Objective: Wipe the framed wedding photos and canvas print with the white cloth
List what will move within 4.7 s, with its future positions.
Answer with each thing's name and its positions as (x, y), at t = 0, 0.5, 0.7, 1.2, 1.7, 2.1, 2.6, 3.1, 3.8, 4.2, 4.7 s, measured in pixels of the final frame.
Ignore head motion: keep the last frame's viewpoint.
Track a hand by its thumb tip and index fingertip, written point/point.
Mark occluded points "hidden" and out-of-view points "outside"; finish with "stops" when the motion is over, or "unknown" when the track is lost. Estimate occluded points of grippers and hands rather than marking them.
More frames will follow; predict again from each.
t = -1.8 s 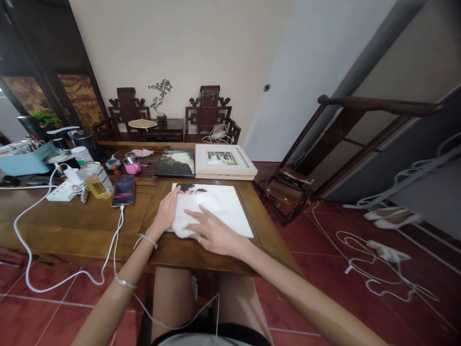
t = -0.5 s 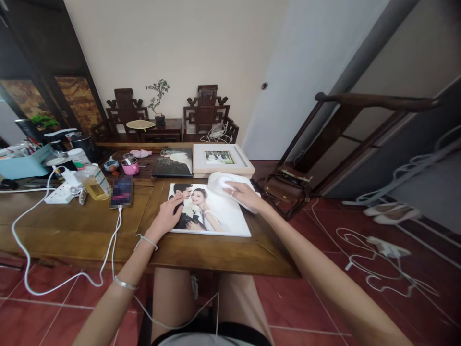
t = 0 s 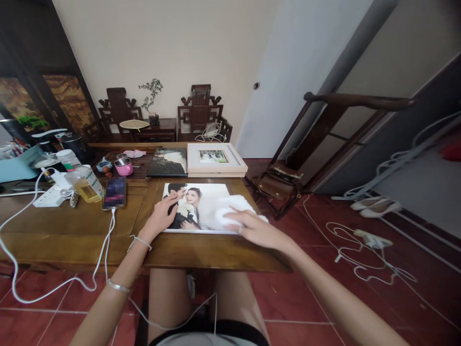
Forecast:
white fluffy cloth: (236, 213) (222, 188) (235, 207) (221, 195) (230, 208) (223, 212) (218, 193) (214, 212) (214, 222) (204, 196) (202, 203)
right hand: (226, 226)/(217, 222) (216, 188)/(212, 189) (224, 218)/(218, 215) (217, 200)/(211, 198) (217, 214)/(211, 211) (219, 227)/(211, 225) (212, 201)/(206, 198) (211, 227)/(202, 227) (207, 241)/(197, 240) (196, 203)/(190, 200) (197, 216)/(187, 214)

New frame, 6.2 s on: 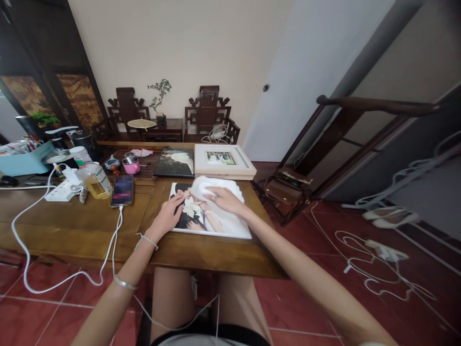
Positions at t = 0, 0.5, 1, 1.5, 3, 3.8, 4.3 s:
white fluffy cloth: (216, 191) (208, 186) (236, 205) (229, 189) (236, 218) (215, 194) (211, 208)
right hand: (205, 194)/(199, 195) (197, 185)/(193, 186) (226, 218)/(217, 212) (222, 193)/(217, 194) (232, 238)/(224, 235) (208, 205)/(201, 205) (207, 224)/(198, 221)

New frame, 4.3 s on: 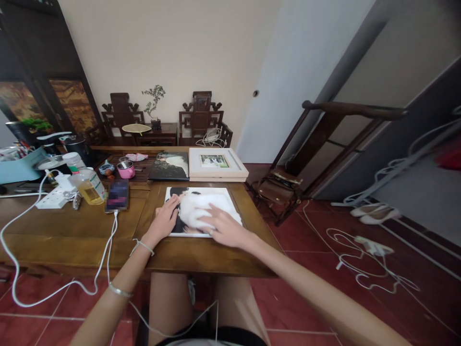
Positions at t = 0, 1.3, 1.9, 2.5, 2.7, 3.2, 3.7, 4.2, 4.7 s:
white fluffy cloth: (206, 210) (199, 190) (220, 213) (191, 219) (211, 218) (183, 188) (228, 191) (228, 224) (219, 189)
left hand: (177, 210)/(181, 199) (174, 208)/(180, 199) (176, 209)/(181, 199) (172, 198)/(176, 191) (179, 205)/(181, 196) (180, 209)/(182, 198) stops
right hand: (202, 227)/(194, 225) (192, 199)/(185, 198) (213, 226)/(205, 225) (193, 241)/(182, 242) (211, 237)/(203, 235) (174, 188)/(170, 189) (220, 190)/(215, 188) (225, 245)/(216, 242) (213, 190)/(208, 189)

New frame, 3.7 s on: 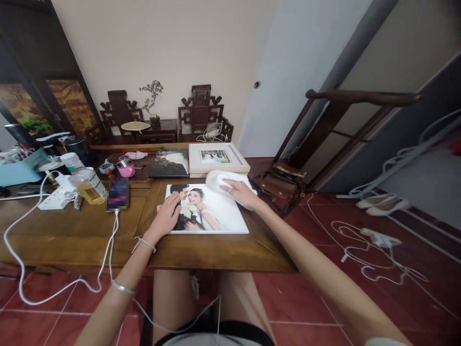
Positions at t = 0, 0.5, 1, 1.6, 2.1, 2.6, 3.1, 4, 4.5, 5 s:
white fluffy cloth: (229, 186) (229, 220) (220, 185) (229, 213) (219, 188) (225, 219) (215, 189) (207, 184) (220, 235) (206, 188)
right hand: (221, 186)/(216, 184) (226, 241)/(218, 239) (213, 186)/(209, 185) (226, 228)/(219, 226) (214, 193)/(208, 192) (224, 240)/(215, 239) (209, 195)/(203, 193) (198, 187)/(193, 188) (218, 258)/(210, 261) (197, 193)/(194, 196)

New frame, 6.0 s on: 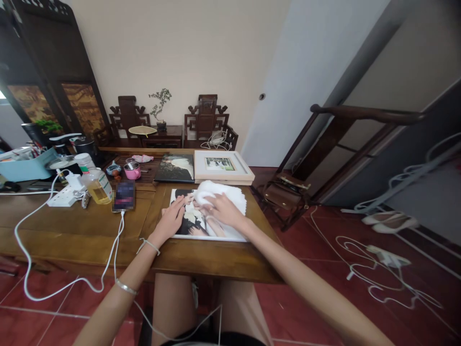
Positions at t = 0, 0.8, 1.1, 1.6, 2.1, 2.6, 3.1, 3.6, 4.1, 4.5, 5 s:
white fluffy cloth: (218, 198) (225, 204) (190, 189) (228, 190) (238, 234) (228, 192) (241, 236) (221, 190) (227, 241) (214, 193) (219, 230)
right hand: (208, 205)/(201, 204) (218, 212)/(211, 209) (181, 193)/(178, 196) (221, 190)/(216, 190) (236, 257)/(229, 256) (220, 191)/(215, 192) (238, 258)/(231, 260) (213, 190)/(208, 191) (227, 265)/(224, 272) (206, 197)/(202, 200) (214, 249)/(205, 249)

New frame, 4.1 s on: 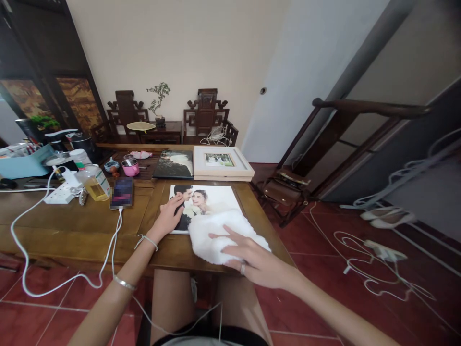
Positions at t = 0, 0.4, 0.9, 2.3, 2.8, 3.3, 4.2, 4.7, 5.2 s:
white fluffy cloth: (225, 237) (212, 189) (217, 226) (215, 193) (195, 219) (215, 195) (233, 195) (234, 212) (239, 206)
left hand: (183, 207)/(188, 198) (182, 207)/(188, 197) (182, 207)/(188, 196) (182, 207)/(187, 197) (174, 196)/(178, 189) (183, 207)/(188, 196) stops
right hand: (225, 261)/(221, 268) (204, 192)/(200, 196) (212, 245)/(203, 245) (207, 201)/(200, 201) (195, 239)/(188, 240) (204, 199)/(198, 200) (227, 205)/(219, 204) (231, 227)/(220, 224) (228, 218)/(220, 216)

